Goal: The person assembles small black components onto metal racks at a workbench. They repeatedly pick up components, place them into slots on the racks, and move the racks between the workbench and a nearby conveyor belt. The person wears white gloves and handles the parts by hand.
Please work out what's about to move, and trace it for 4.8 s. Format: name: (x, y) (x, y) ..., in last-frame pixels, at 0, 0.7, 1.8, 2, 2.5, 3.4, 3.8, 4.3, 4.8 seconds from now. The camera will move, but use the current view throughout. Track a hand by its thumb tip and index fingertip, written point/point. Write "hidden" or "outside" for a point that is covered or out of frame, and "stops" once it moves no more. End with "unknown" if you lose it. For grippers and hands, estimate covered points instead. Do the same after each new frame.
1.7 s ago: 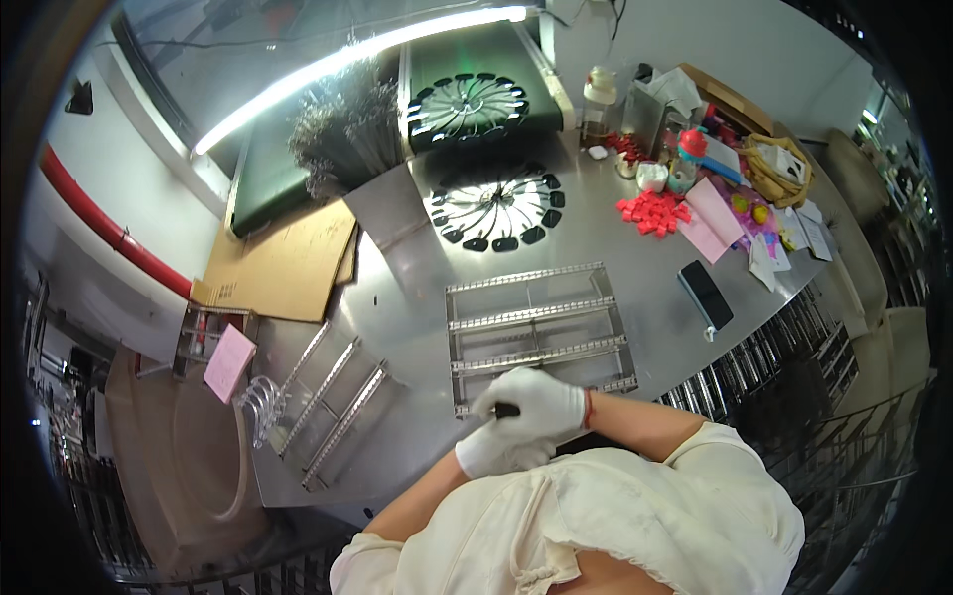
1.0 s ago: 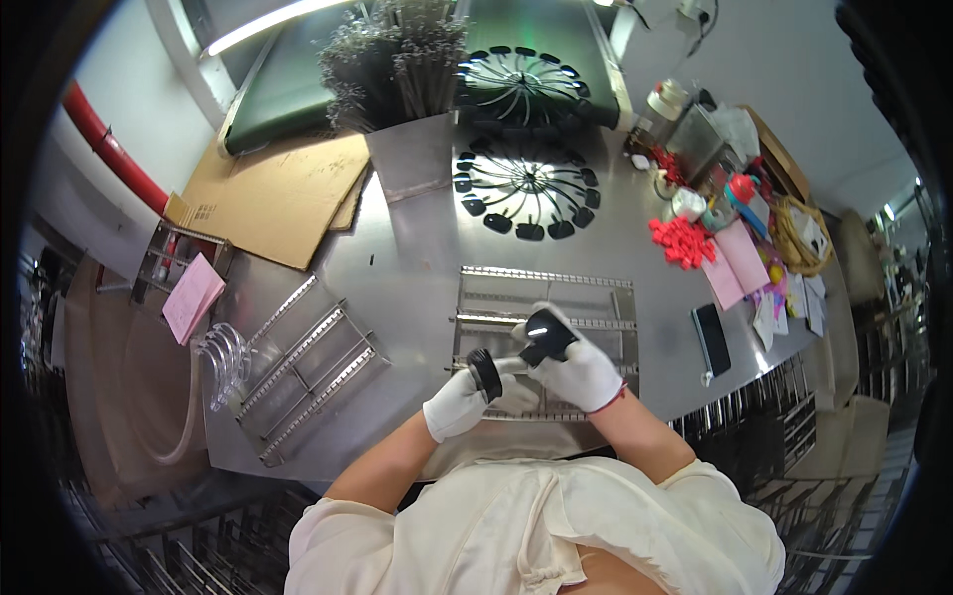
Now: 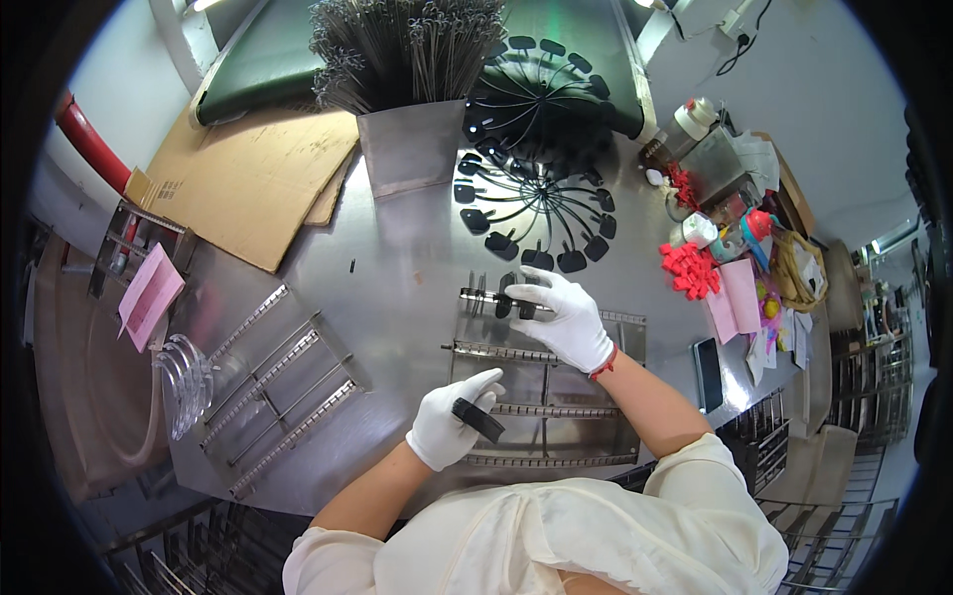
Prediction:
stack of black lenses: (517, 303) (586, 308) (609, 307) (594, 308) (589, 306) (575, 296) stops
stack of black lenses: (478, 419) (448, 383) (539, 356) (507, 358) (485, 341) (542, 424) (629, 340) (594, 321) (598, 321)
left hand: (492, 397)/(498, 372) (466, 350)/(476, 321) (529, 332)/(573, 294) (504, 330)/(531, 290) (473, 318)/(512, 277) (537, 418)/(554, 405) (556, 403)/(562, 399) (538, 397)/(549, 389) (535, 395)/(544, 388)
right hand: (511, 323)/(509, 291) (567, 328)/(571, 287) (586, 325)/(599, 278) (573, 327)/(590, 278) (569, 329)/(588, 276) (551, 453)/(551, 389) (608, 372)/(627, 316) (592, 334)/(591, 306) (601, 342)/(600, 311)

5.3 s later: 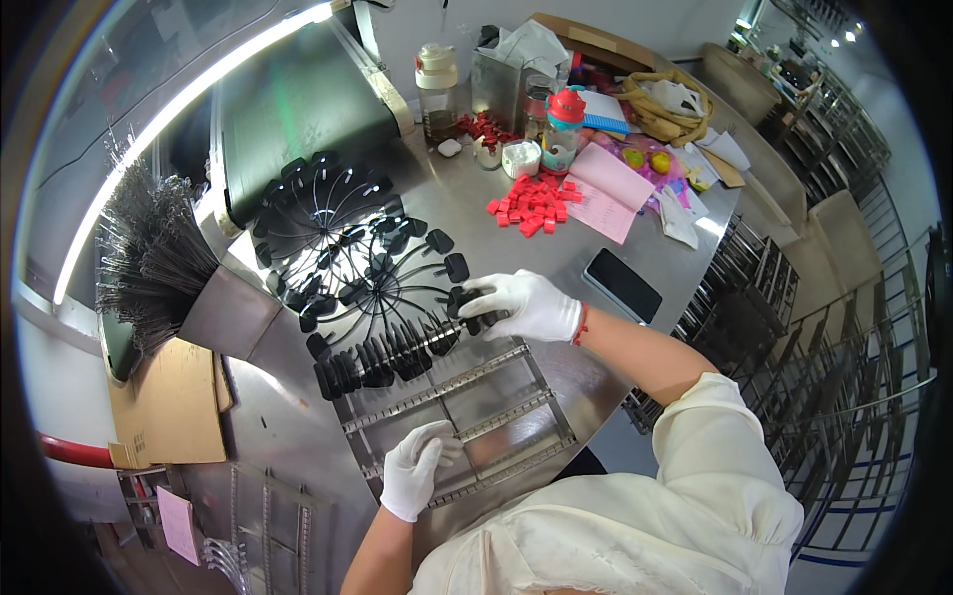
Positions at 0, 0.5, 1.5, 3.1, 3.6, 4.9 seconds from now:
slotted metal rack: (445, 412) (445, 412) (445, 412) (446, 402) (449, 421) (526, 447)
stack of black lenses: (472, 309) (475, 313) (533, 267) hidden hidden hidden
left hand: (437, 440)/(447, 423) (436, 439)/(447, 423) (460, 367)/(458, 316) unknown
right hand: (490, 336)/(464, 314) (487, 338)/(467, 314) (524, 297)/(524, 242) (452, 470)/(443, 437) (514, 490)/(543, 464) (595, 517)/(619, 500)

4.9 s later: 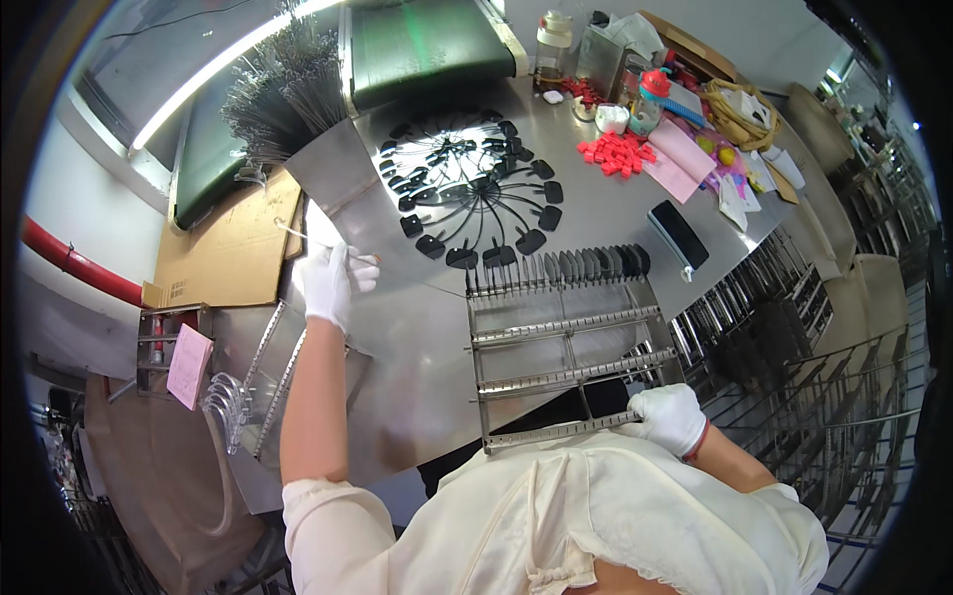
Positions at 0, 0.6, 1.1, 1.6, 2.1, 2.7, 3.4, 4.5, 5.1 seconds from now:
slotted metal rack: (569, 347) (573, 338) (554, 331) (534, 322) (512, 312) (496, 330) (502, 279) stops
black spoked lens holder: (481, 196) (481, 196) (481, 196) (481, 196) (481, 196) (481, 196) (481, 196) (483, 205) (504, 90)
black spoked lens holder: (450, 155) (450, 155) (450, 155) (450, 155) (450, 155) (450, 155) (443, 159) (479, 191) (506, 81)
thin metal wire pin: (320, 242) (389, 300) (441, 289) hidden hidden hidden hidden hidden hidden
left hand: (341, 243)/(354, 250) (371, 294)/(388, 294) (431, 279)/(441, 290) (414, 277)/(416, 290) (398, 281)/(395, 275) (401, 300)/(401, 290) (499, 264)/(469, 240) (509, 288)/(474, 258) (517, 330)/(509, 298)
right hand: (617, 431)/(643, 418) (621, 417)/(655, 403) (610, 409)/(640, 394) (590, 404)/(615, 388) (560, 381)/(579, 369) (622, 239)/(620, 221) (458, 154)/(460, 152) (501, 208)/(503, 207) (528, 113)/(538, 109)

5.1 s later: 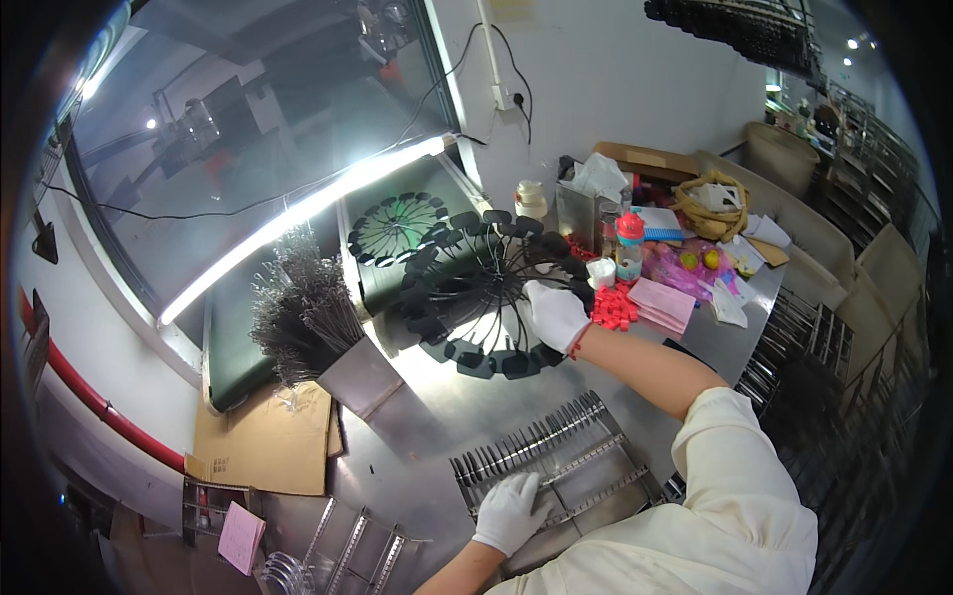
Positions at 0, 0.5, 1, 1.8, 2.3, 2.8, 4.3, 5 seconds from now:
black spoked lens holder: (499, 295) (447, 255) (408, 235) (464, 386) (452, 503) (414, 527) (434, 488) (459, 487)
black spoked lens holder: (499, 283) (447, 245) (409, 229) (464, 378) (449, 495) (412, 520) (429, 483) (453, 482)
black spoked lens holder: (398, 226) (398, 226) (404, 237) (457, 396) (455, 533) (413, 559) (458, 515) (484, 507)
left hand: (552, 500)/(540, 476) (514, 467)/(507, 455) (519, 480)/(519, 463) (466, 417)/(453, 393) (430, 539)/(383, 462) (459, 573)/(377, 458) (497, 531)/(504, 474) (489, 522)/(497, 478)
right hand: (524, 304)/(533, 296) (471, 260)/(477, 261) (423, 237)/(425, 239) (521, 405)/(525, 396) (502, 522)/(499, 505) (483, 542)/(477, 526) (491, 477)/(448, 384) (524, 445)/(511, 401)

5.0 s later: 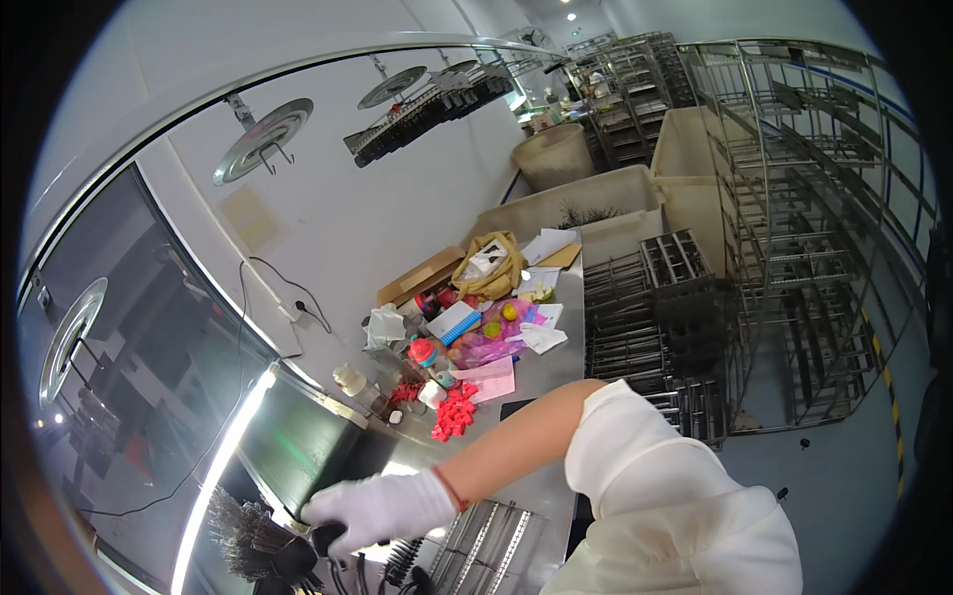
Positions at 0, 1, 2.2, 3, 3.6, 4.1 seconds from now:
black spoked lens holder: (343, 585) (340, 582) outside (262, 580) (367, 577) outside
black spoked lens holder: (343, 585) (340, 582) outside (262, 580) (367, 577) outside
black spoked lens holder: (343, 586) (340, 584) outside (262, 580) (367, 577) outside
left hand: outside/(375, 574) outside/(350, 582) outside/(395, 579) outside/(267, 567) (370, 586)/(377, 556) (375, 591)/(377, 571)
right hand: (357, 548)/(340, 529) (466, 563)/(458, 564) (387, 548)/(365, 549) (505, 458)/(498, 440) (413, 551)/(410, 548) (432, 578)/(423, 574)

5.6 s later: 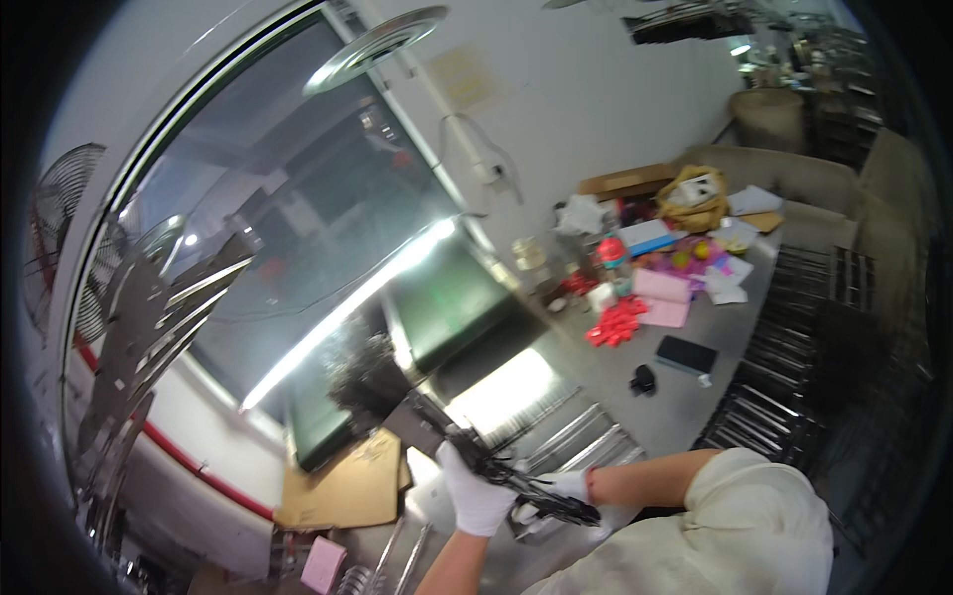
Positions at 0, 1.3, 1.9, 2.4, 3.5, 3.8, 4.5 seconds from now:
black spoked lens holder: (499, 473) (497, 472) (480, 487) (748, 127) hidden hidden hidden
black spoked lens holder: (499, 473) (497, 472) (480, 487) (748, 127) hidden hidden hidden
black spoked lens holder: (499, 473) (497, 472) (480, 487) (748, 127) hidden hidden hidden
stack of black lenses: hidden (580, 529) (551, 530) (585, 505) (554, 520) (551, 520) (529, 473)
left hand: (516, 463)/(449, 427) (521, 484)/(502, 429) (467, 466)/(448, 432) (595, 370)/(606, 392) (574, 523)/(591, 519) (572, 526)/(583, 524) (537, 513)/(546, 500)
right hand: (514, 499)/(510, 506) (531, 530)/(519, 524) (547, 542)/(529, 520) (560, 494)/(555, 491) (553, 533)/(534, 523) (552, 529)/(525, 510) (543, 486)/(509, 469)

